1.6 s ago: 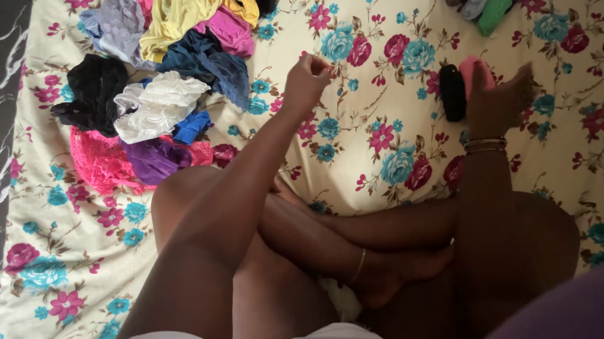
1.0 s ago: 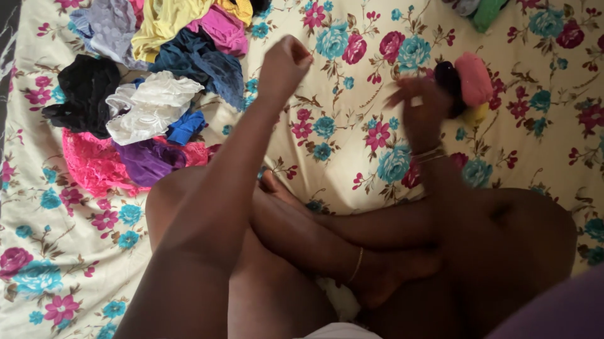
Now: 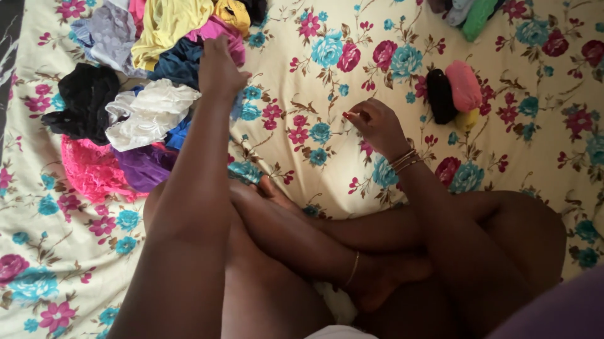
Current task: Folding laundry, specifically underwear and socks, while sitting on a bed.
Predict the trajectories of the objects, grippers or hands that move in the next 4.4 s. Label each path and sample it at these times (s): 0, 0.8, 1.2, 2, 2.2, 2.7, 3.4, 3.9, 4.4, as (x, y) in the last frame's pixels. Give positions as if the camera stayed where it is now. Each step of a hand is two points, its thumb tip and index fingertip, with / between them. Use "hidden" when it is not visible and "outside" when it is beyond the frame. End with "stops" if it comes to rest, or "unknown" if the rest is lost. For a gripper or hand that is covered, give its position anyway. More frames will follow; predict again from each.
bright pink underwear: (223, 36) (120, 43) (334, 82) (348, 90) (332, 110) (319, 79) (360, 89) (366, 77) (399, 120)
left hand: (251, 72)/(226, 39) outside (288, 36)/outside (279, 20)/(291, 8) (295, 34)/(295, 17) (225, 16)/(230, 14) (273, 31)/(263, 37) (270, 26)/(271, 22) (313, 63)/(315, 37)
right hand: (348, 117)/(354, 115) (346, 116)/(353, 114) (363, 95)/(363, 66) (394, 69)/(396, 65) (365, 87)/(367, 82) (387, 83)/(392, 75) (455, 85)/(447, 77) (478, 57)/(477, 63) (456, 89)/(450, 108)

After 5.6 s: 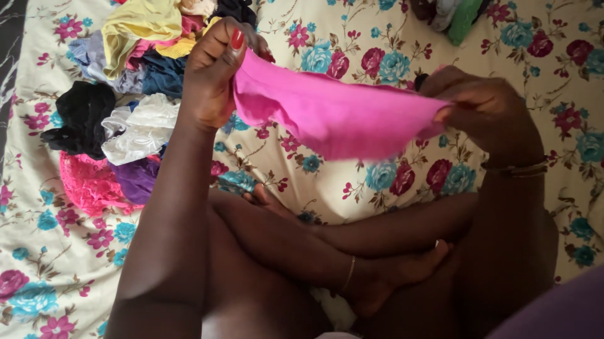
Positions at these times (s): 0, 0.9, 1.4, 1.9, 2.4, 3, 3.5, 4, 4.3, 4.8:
bright pink underwear: (340, 115) (351, 107) (340, 106) (358, 113) (366, 64) (342, 120) (341, 119) (335, 116) (338, 118) (341, 122)
left hand: (240, 39)/(246, 49) (280, 95)/(262, 83) (266, 77)/(253, 71) (259, 89)/(249, 64) (287, 42)/(273, 36) (290, 144)/(277, 140) (306, 113)/(285, 108) (284, 73)/(269, 72) (348, 121)/(359, 97) (367, 170)/(366, 114)
right hand: (440, 116)/(424, 125) (447, 98)/(463, 96) (452, 100)/(464, 107) (490, 95)/(496, 96) (492, 46)/(488, 40) (400, 148)/(405, 146) (328, 139)/(344, 102) (329, 137)/(343, 102) (385, 87)/(387, 73) (344, 72)/(353, 66)

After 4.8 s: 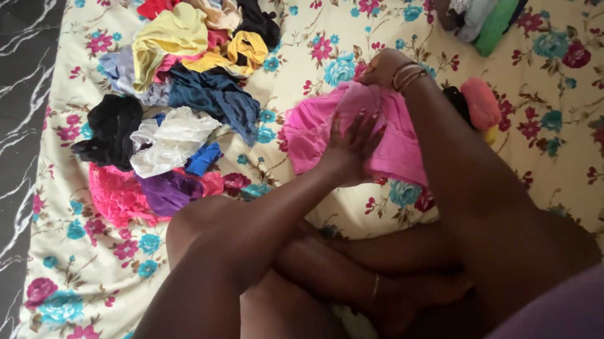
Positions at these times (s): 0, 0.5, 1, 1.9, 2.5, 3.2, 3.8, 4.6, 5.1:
bright pink underwear: (357, 132) (358, 130) (359, 133) (363, 133) (363, 130) (362, 130) (369, 129) (358, 130) (360, 130)
left hand: (384, 181)/(383, 125) (383, 191)/(385, 129) (383, 189)/(387, 129) (381, 173)/(386, 139) (332, 117)/(313, 91) (330, 115)/(317, 86) (381, 165)/(374, 122) (337, 179)/(334, 174) (345, 172)/(353, 153)
right hand: (360, 83)/(368, 77) (366, 54)/(377, 53) (348, 77)/(353, 71) (333, 76)/(336, 60) (379, 140)/(399, 101) (388, 140)/(408, 102) (364, 201)/(374, 168) (377, 196)/(388, 179) (373, 180)/(367, 162)

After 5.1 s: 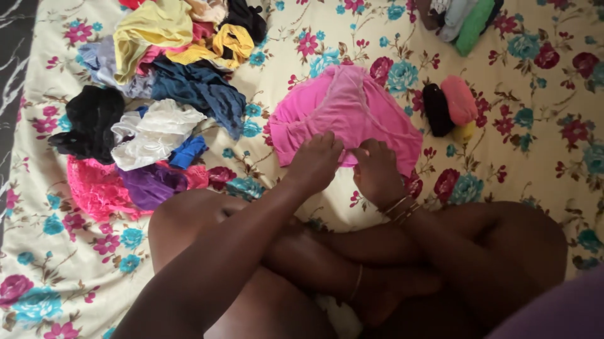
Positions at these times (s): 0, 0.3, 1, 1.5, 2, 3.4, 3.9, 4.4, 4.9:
left hand: (330, 160)/(338, 142) (333, 163)/(336, 146) (331, 155)/(330, 151) (333, 164)/(338, 149) (333, 159)/(336, 146) (288, 146)/(290, 142) (279, 150)/(278, 142) (272, 162)/(274, 152) (283, 151)/(268, 149)
right hand: (358, 168)/(352, 151) (351, 170)/(349, 152) (353, 165)/(354, 157) (347, 173)/(350, 156) (356, 164)/(349, 152) (401, 155)/(399, 150) (410, 157)/(412, 153) (405, 158)/(410, 153) (402, 149)/(410, 146)

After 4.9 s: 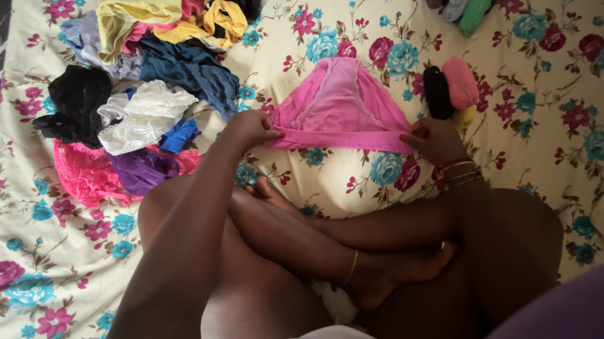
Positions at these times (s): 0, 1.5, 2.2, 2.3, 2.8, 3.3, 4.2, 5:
left hand: (280, 138)/(265, 136) (288, 114)/(294, 131) (340, 156)/(336, 131) (335, 158)/(334, 131) (328, 143)/(335, 131) (306, 134)/(310, 128) (271, 119)/(268, 119) (306, 114)/(311, 97)
right hand: (403, 138)/(411, 134) (411, 114)/(375, 126) (347, 160)/(344, 137) (348, 158)/(345, 139) (357, 153)/(354, 139) (376, 147)/(368, 135) (398, 127)/(398, 124) (394, 125)/(404, 123)

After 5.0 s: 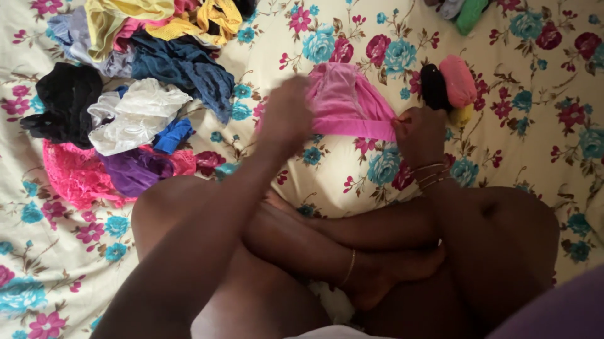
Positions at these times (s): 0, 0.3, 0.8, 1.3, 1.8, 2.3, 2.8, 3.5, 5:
bright pink underwear: (340, 104) (338, 103) (340, 103) (341, 106) (341, 102) (345, 105) (344, 104) (345, 114) (346, 114)
left hand: (305, 110)/(311, 94) (348, 148)/(350, 110) (326, 125)/(292, 93) (343, 127)/(333, 87) (323, 132)/(326, 112) (303, 143)/(304, 121) (294, 124)/(289, 116) (305, 118)/(282, 86) (347, 116)/(327, 75)
right hand: (394, 123)/(404, 121) (350, 143)/(357, 109) (353, 148)/(388, 107) (365, 134)/(388, 98) (367, 142)/(359, 119) (383, 138)/(374, 125) (393, 119)/(391, 114) (384, 113)/(393, 108) (357, 128)/(366, 99)

